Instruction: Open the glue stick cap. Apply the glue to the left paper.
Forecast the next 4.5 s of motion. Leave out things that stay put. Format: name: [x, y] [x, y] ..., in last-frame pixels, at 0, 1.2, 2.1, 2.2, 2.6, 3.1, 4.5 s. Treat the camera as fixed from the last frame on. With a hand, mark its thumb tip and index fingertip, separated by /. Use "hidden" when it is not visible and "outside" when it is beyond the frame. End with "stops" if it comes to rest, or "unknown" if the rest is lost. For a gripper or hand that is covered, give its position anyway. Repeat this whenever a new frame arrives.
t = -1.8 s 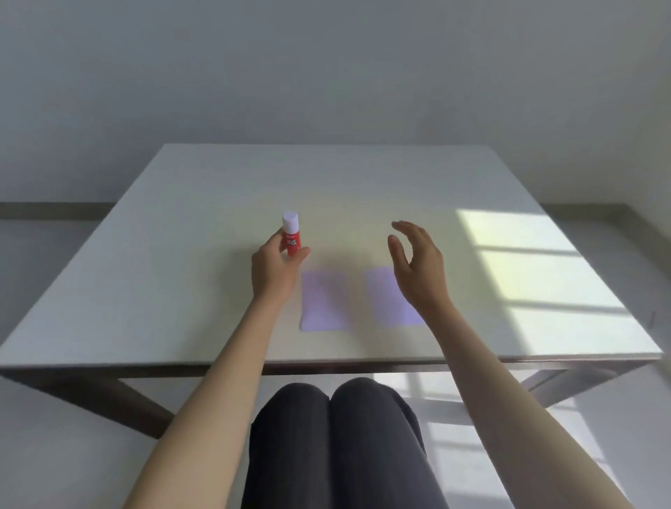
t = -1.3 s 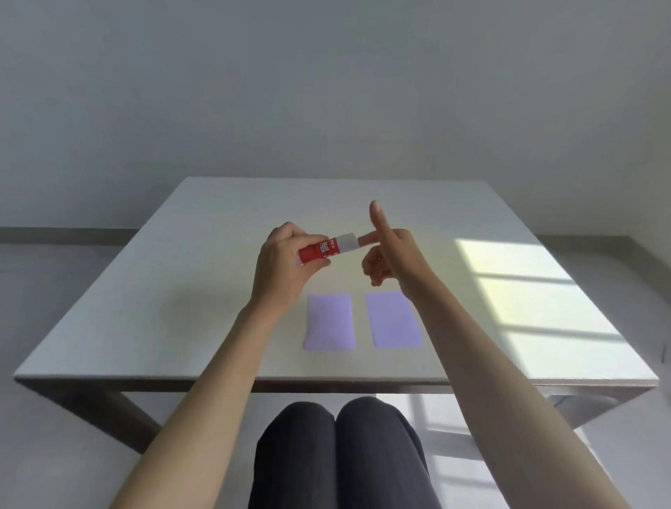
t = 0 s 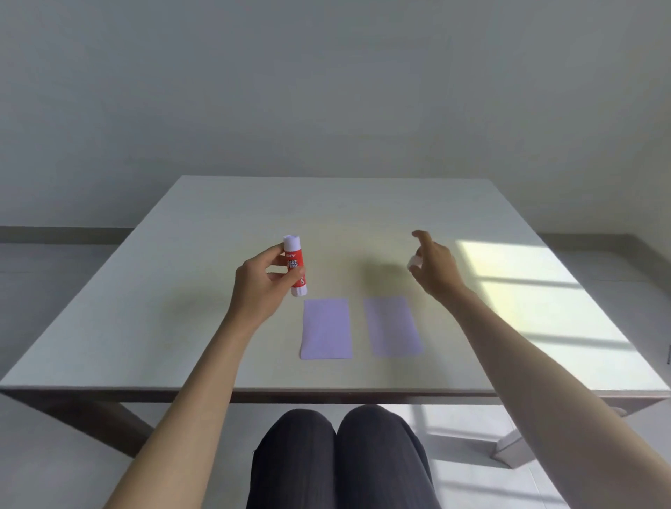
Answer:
red glue stick: [296, 265] [321, 255] [336, 268] [334, 268] [350, 259] [333, 287] [343, 297]
left hand: [298, 267]/[299, 250] [318, 249]/[319, 239] [333, 267]/[337, 254] [331, 267]/[336, 255] [330, 274]/[332, 254] [315, 344]/[296, 278] [315, 345]/[315, 298]
right hand: [419, 261]/[416, 235] [340, 255]/[328, 280] [362, 261]/[356, 303] [370, 258]/[368, 304] [359, 263]/[352, 263] [331, 286]/[327, 296] [336, 295]/[338, 301]

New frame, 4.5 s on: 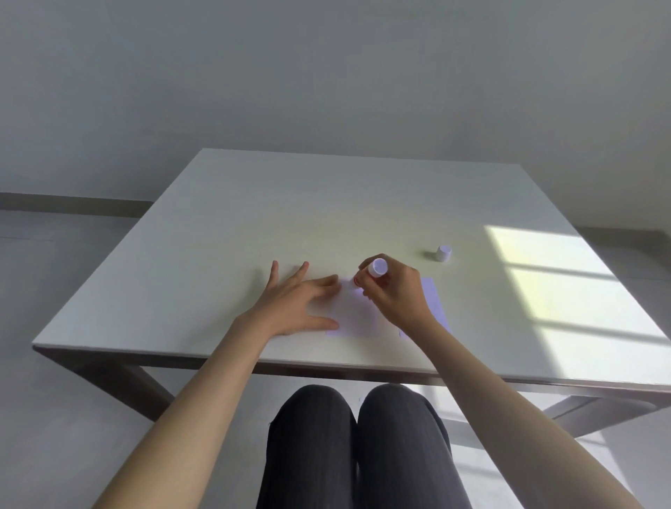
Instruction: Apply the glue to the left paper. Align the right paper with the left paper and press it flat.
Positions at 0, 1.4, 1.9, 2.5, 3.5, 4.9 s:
red glue stick: [371, 276] [362, 284] [381, 268] [356, 275] [300, 242] [301, 240]
purple paper sheet: [355, 311] [355, 311] [355, 311] [355, 311] [355, 311] [415, 266]
left hand: [340, 322]/[340, 276] [340, 323]/[340, 274] [337, 324]/[337, 278] [339, 283]/[342, 261] [303, 236]/[302, 249] [390, 281]/[387, 279]
right hand: [364, 273]/[366, 280] [360, 281]/[358, 292] [384, 264]/[383, 259] [360, 279]/[353, 278] [353, 310]/[354, 287] [446, 287]/[440, 291]

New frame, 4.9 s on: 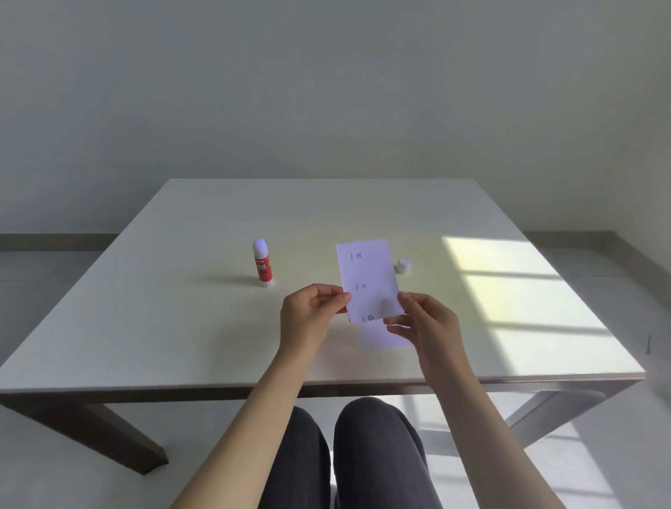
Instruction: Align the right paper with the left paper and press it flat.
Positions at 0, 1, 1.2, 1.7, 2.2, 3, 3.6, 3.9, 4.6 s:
purple paper sheet: [368, 280] [388, 309] [389, 310] [389, 314] [349, 313] [334, 315] stops
left hand: [348, 296]/[345, 295] [363, 317]/[343, 308] [363, 317]/[343, 308] [364, 324]/[352, 293] [330, 327]/[328, 291] [330, 334]/[326, 287] stops
right hand: [400, 298]/[394, 303] [407, 321]/[410, 327] [406, 321]/[410, 327] [407, 326]/[405, 309] [358, 326]/[351, 303] [323, 328]/[324, 294] [342, 313]/[350, 280] [334, 341]/[335, 299] [319, 375]/[329, 316]

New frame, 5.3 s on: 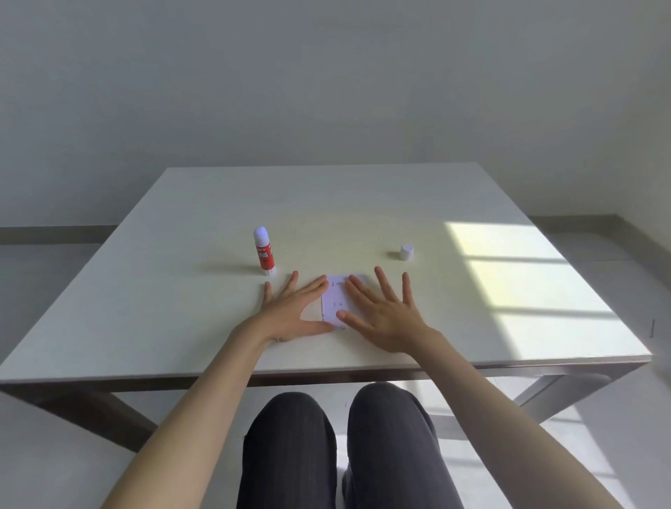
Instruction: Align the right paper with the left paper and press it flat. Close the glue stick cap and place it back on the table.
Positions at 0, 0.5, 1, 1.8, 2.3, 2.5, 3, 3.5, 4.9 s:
red glue stick: [264, 251] [264, 251] [307, 252] [321, 252] [322, 256] [320, 251] [327, 256] [293, 268] [290, 251]
white glue stick cap: [407, 252] [407, 252] [407, 252] [407, 252] [407, 252] [407, 252] [407, 252] hidden [292, 233]
left hand: [334, 324]/[326, 277] [272, 261]/[243, 245] [315, 244]/[318, 242] [326, 240]/[329, 248] [323, 239]/[325, 252] [330, 236]/[324, 239] [336, 244]/[324, 244] [306, 271]/[299, 262] [303, 250]/[287, 252]
right hand: [342, 313]/[349, 276] [350, 298]/[361, 257] [350, 263]/[336, 274] [345, 263]/[333, 277] [338, 268]/[319, 291] [326, 275]/[330, 290] [326, 282]/[342, 290] [396, 267]/[398, 238] [342, 277]/[345, 287]

